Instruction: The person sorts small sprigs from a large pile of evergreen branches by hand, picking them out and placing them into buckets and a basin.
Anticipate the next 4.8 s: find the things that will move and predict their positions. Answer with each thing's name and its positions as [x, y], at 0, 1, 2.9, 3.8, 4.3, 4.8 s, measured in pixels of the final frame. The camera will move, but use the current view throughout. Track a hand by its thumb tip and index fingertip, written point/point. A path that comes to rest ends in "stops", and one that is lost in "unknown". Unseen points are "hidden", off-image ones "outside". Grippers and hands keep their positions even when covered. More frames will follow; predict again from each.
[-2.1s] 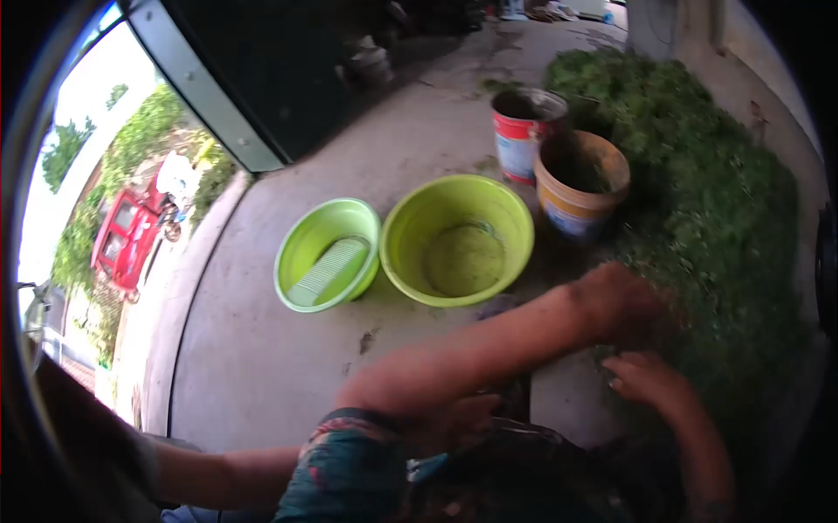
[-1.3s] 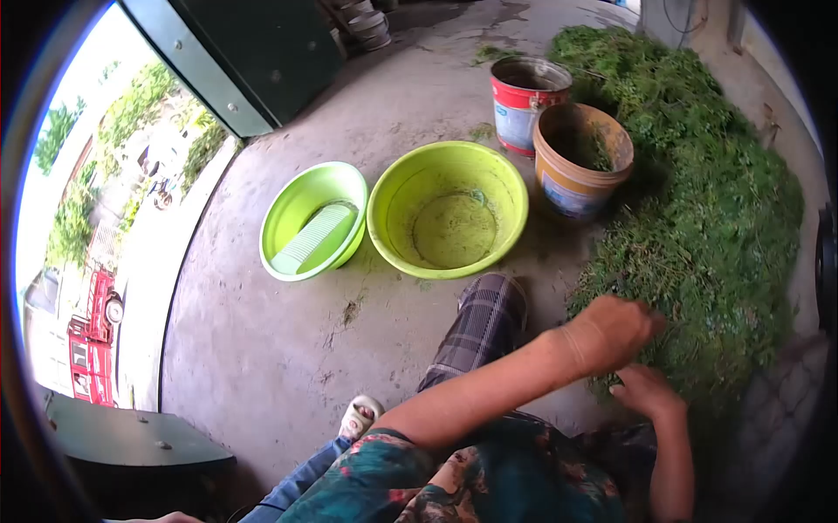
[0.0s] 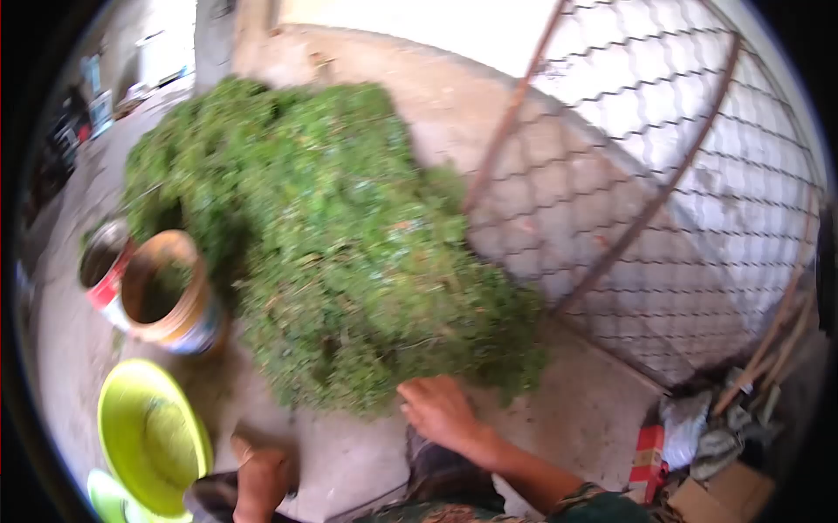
left hand: [286, 464]/[284, 464] [294, 462]/[290, 450] outside/[299, 514] [289, 518]/[287, 493] [268, 517]/[264, 488] [183, 439]/[186, 413]
right hand: [408, 406]/[406, 390] [431, 393]/[436, 378] [227, 412]/[232, 402] [219, 407]/[227, 402] [211, 423]/[219, 419] [262, 452]/[261, 449]

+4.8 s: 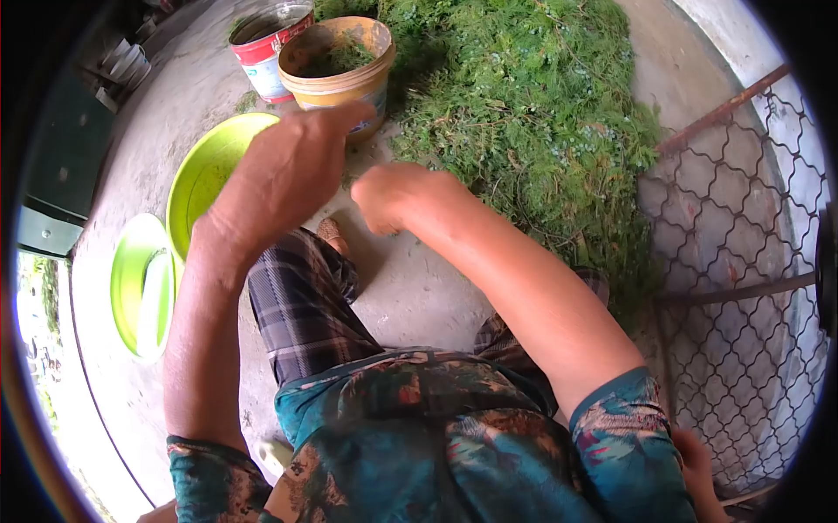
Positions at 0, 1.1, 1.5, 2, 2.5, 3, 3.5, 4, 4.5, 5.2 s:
small evergreen sprig with cones: hidden hidden hidden hidden hidden hidden [452, 207] [478, 150] [488, 146] [463, 148]
left hand: [328, 136]/[352, 115] [386, 349]/[401, 330] [403, 365]/[421, 348] [393, 326]/[405, 307] [383, 218]/[385, 217] [386, 213]/[390, 201] [384, 221]/[391, 203] [450, 151]/[440, 127] [472, 151]/[476, 139] [444, 150]/[449, 139]
right hand: [393, 214]/[388, 214] [466, 332]/[456, 316] [454, 326]/[449, 325] [450, 313]/[448, 302] [491, 253]/[489, 250] [447, 216]/[451, 213] [451, 206]/[445, 212] [485, 153]/[464, 153] [479, 141]/[480, 147] [460, 137]/[465, 149]

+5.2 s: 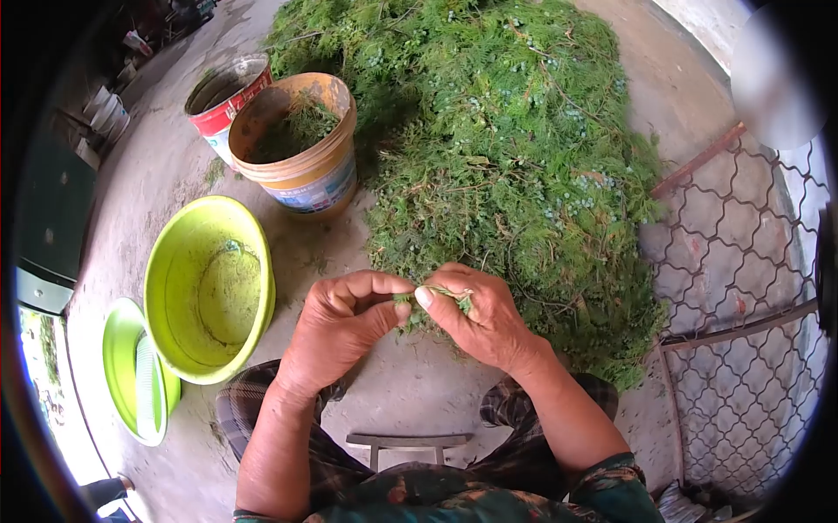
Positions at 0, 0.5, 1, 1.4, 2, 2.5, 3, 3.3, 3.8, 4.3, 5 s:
small evergreen sprig with cones: [429, 303] [445, 303] [452, 283] [449, 284] [453, 283] [433, 295] [490, 269] [457, 287] [445, 284] [479, 280] [442, 295]
left hand: [404, 310]/[411, 291] [358, 288]/[363, 273] [445, 309]/[438, 289] [431, 300]/[425, 294] [400, 308]/[406, 303] [447, 319]/[443, 299] [408, 311]/[416, 304] [434, 319]/[430, 307] [451, 318]/[444, 313] [206, 268]/[210, 264] [444, 334]/[420, 305]
right hand: [424, 291]/[434, 298] [452, 282]/[452, 293] [460, 262]/[450, 282] [445, 272]/[444, 283] [486, 235]/[445, 273] [455, 263]/[407, 283] [521, 223]/[460, 247] [494, 238]/[434, 268] [468, 257]/[424, 279] [514, 227]/[466, 243] [478, 246]/[421, 264]

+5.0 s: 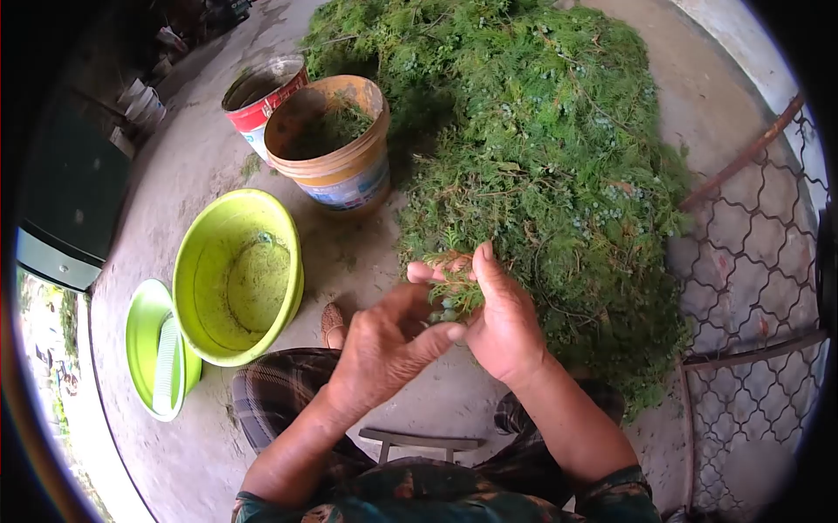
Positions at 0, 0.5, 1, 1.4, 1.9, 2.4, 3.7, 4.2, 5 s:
small evergreen sprig with cones: [456, 290] [439, 283] [440, 280] [445, 288] [510, 268] [461, 277] hidden hidden hidden
left hand: [454, 328]/[434, 299] [441, 312]/[428, 280] [435, 306]/[431, 293] [433, 303]/[436, 298] [380, 281]/[395, 278] [435, 302]/[437, 295] [374, 417]/[374, 412] [378, 421]/[379, 411] [365, 398]/[365, 388]
right hand: [492, 244]/[438, 260] [456, 259]/[432, 268] [439, 275]/[441, 282] [448, 274]/[447, 284] [525, 235]/[499, 251] [468, 262]/[455, 269] [460, 338]/[466, 335] [389, 383]/[383, 377] [398, 307]/[397, 293]

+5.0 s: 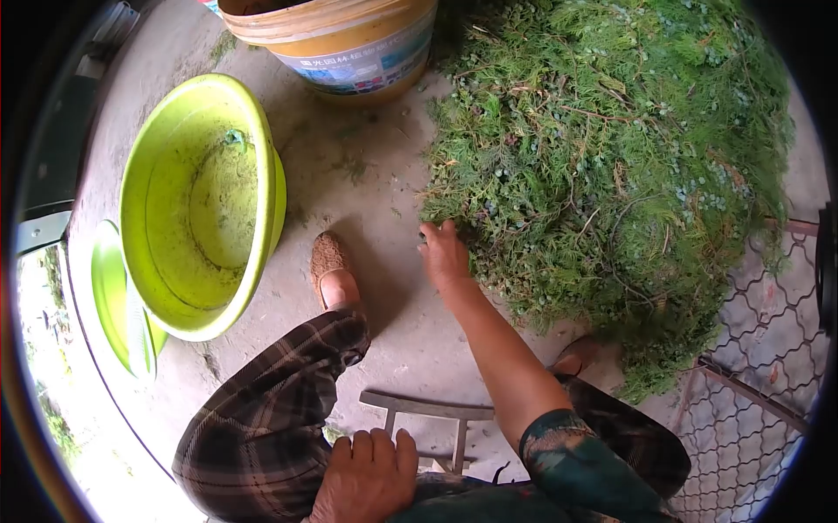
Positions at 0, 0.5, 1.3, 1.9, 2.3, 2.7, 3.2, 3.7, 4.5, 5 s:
evergreen sprig with pale cone cluster: hidden hidden [467, 269] [457, 258] [492, 403] [640, 502] [608, 476] [595, 485] [537, 516] [532, 498]
left hand: [395, 461]/[395, 449] [393, 469]/[392, 456] [397, 472]/[397, 455] [387, 475]/[391, 462] [445, 522]/[402, 484] outside outside outside/[478, 519] outside/[488, 515] outside
right hand: [424, 247]/[424, 227] [432, 247]/[437, 246] [465, 287]/[473, 291] [464, 284]/[466, 294] [508, 469]/[485, 478] outside [559, 487]/[553, 484] [562, 518]/[562, 519] outside/[544, 520] [549, 518]/[569, 518]

